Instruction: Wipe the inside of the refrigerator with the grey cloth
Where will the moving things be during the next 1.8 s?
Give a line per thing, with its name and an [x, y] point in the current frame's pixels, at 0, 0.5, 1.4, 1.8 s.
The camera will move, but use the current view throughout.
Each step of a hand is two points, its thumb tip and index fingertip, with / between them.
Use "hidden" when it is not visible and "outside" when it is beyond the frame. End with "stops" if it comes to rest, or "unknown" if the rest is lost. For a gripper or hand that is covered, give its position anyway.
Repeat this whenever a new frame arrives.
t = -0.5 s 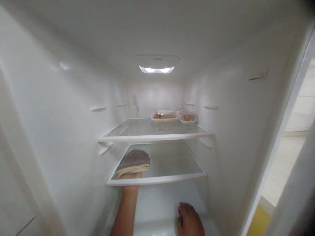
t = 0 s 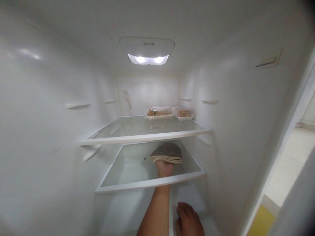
grey patterned cloth: [133, 161] [137, 157] [182, 177] [124, 178]

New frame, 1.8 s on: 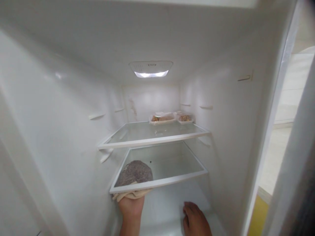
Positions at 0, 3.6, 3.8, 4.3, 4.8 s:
grey patterned cloth: [133, 179] [193, 170] [187, 160] [185, 157] [191, 155]
left hand: [124, 180]/[130, 171] [161, 229]/[169, 214] unknown
right hand: [191, 218]/[182, 210] [198, 187]/[191, 178] [189, 168]/[182, 160] [187, 163]/[181, 153] unknown

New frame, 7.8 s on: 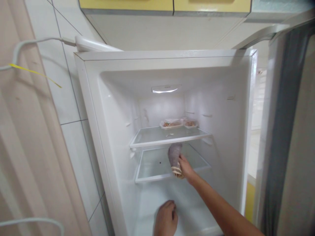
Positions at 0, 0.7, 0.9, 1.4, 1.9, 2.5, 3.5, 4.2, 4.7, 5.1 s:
grey patterned cloth: [175, 159] [174, 170] [198, 168] [184, 170] [153, 173] [196, 162] [155, 165] [192, 158] [195, 163] [194, 164]
left hand: [171, 214]/[177, 206] [171, 214]/[176, 205] [171, 216]/[177, 209] [170, 216]/[178, 209] [149, 219]/[153, 207] [148, 198]/[151, 177] [151, 191]/[147, 178] [148, 191]/[151, 177] [146, 194]/[151, 176] [147, 193]/[151, 176]
right hand: [174, 155]/[171, 154] [163, 177]/[165, 165] [186, 170]/[188, 162] [172, 175]/[171, 165] [140, 181]/[140, 169] [187, 163]/[187, 158] [145, 169]/[143, 164] [183, 159]/[182, 154] [184, 165]/[185, 159] [183, 165]/[183, 159]

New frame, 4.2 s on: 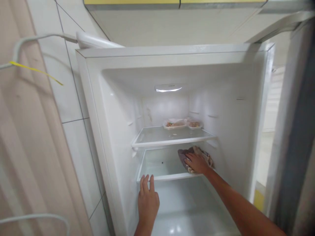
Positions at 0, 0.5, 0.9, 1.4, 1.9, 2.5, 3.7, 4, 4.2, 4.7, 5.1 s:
grey patterned cloth: [195, 159] [198, 165] [197, 166] [184, 166] [157, 165] [175, 164] [155, 167] [155, 157] [160, 155] [191, 155] [198, 167]
left hand: [150, 191]/[152, 176] [147, 193]/[153, 176] [149, 193]/[152, 176] [151, 191]/[153, 175] [150, 192]/[150, 177] [148, 194]/[152, 177] [149, 193]/[143, 176] [148, 193]/[149, 176] stops
right hand: [186, 160]/[185, 155] [187, 166]/[188, 160] [186, 167]/[186, 160] [173, 168]/[173, 162] [148, 171]/[146, 165] [166, 165]/[164, 161] [142, 173]/[142, 164] [145, 161]/[145, 155] [149, 156]/[150, 152] [187, 157]/[183, 155] [184, 170]/[185, 163]

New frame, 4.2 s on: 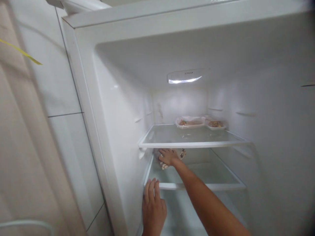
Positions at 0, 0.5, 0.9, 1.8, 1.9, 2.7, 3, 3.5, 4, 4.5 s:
grey patterned cloth: [170, 157] [209, 160] [219, 178] [198, 162] [203, 163] [242, 175] [236, 162] [217, 145] [211, 142] [232, 164]
right hand: [159, 157]/[159, 152] [203, 163]/[198, 159] [201, 180]/[201, 170] [186, 162]/[187, 158] unknown

